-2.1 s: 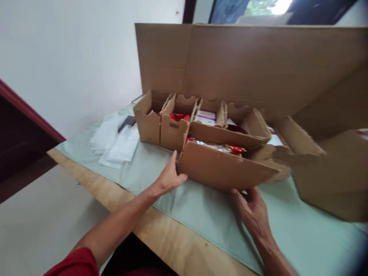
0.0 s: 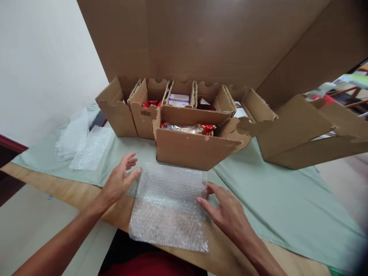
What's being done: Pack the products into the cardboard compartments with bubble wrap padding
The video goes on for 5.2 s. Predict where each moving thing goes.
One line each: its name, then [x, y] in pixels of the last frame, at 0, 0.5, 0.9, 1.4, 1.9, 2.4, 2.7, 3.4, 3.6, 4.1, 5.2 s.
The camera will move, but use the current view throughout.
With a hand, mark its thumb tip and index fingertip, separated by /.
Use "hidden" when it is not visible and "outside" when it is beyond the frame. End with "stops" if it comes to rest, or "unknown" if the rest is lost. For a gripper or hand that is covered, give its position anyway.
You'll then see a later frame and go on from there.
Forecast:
bubble wrap sheet: [171, 205] [180, 180] [177, 187] [172, 196] [169, 199] [170, 205] [172, 198] [172, 208] [173, 210] [168, 216] [174, 208]
left hand: [139, 167]/[136, 157] [153, 186]/[161, 178] unknown
right hand: [201, 196]/[201, 186] [208, 187]/[199, 180] unknown

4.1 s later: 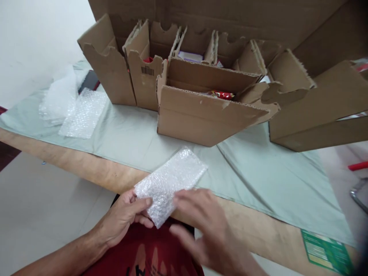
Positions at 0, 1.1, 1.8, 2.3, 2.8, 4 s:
bubble wrap sheet: [170, 186] [176, 178] [175, 179] [177, 171] [176, 191] hidden
left hand: [157, 198]/[155, 197] [158, 187]/[163, 175] [157, 191]/[166, 184] [162, 169]/[160, 164] [174, 193]/[171, 182] [174, 115]/[188, 115]
right hand: [175, 217]/[171, 198] [193, 210]/[194, 203] [182, 198]/[177, 190] [187, 183]/[184, 173] [189, 202]/[187, 184] unknown

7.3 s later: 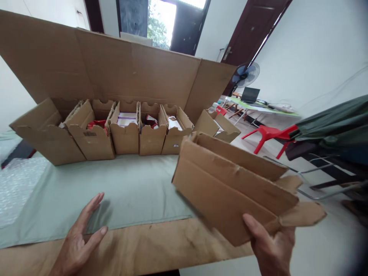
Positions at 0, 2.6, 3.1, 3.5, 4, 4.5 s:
cardboard box with white carton: [175, 132] [177, 132] [229, 212] [215, 197] [122, 153] [123, 155]
left hand: [102, 221]/[97, 195] [103, 224]/[110, 207] [130, 216]/[129, 191] [173, 201]/[171, 175] [104, 172]/[98, 159] [105, 177]/[102, 162]

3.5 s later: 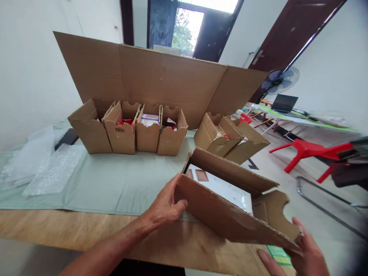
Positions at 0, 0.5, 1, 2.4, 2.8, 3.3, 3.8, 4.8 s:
cardboard box with white carton: [233, 203] [146, 150] [146, 153] [157, 150] [151, 150] stops
bubble wrap sheet: [57, 170] [57, 170] [57, 170] [57, 170] [57, 170] [39, 179] [105, 221] [139, 247]
left hand: [188, 201]/[188, 176] [128, 164]/[123, 152] [128, 169]/[125, 156] [126, 172]/[123, 153] [73, 172]/[77, 163] [29, 178]/[23, 185] [70, 230]/[62, 235] outside/[111, 216]

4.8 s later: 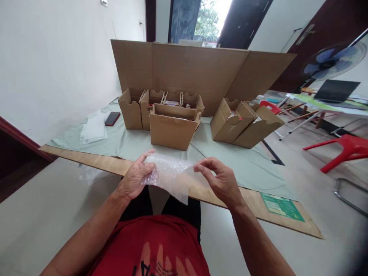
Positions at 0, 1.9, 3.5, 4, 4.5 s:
bubble wrap sheet: [168, 176] [162, 158] [138, 157] [125, 157] [125, 157]
right hand: [198, 166]/[198, 169] [174, 163]/[172, 159] unknown

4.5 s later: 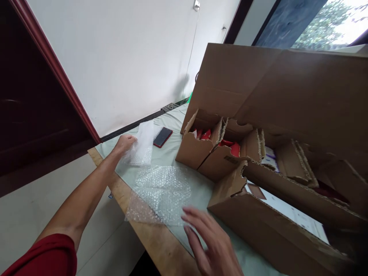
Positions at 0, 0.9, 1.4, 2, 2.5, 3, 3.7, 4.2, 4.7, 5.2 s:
bubble wrap sheet: [159, 195] [159, 195] [157, 192] [153, 179] stops
long bubble wrap sheet: [137, 147] [193, 219] outside outside outside outside outside outside outside outside
left hand: [139, 138]/[137, 136] [142, 145]/[137, 142] [140, 186]/[136, 190] [171, 213]/[173, 203] outside outside [201, 240]/[204, 214] outside/[210, 260] outside outside
right hand: [189, 225]/[178, 216] [217, 237]/[209, 227] unknown

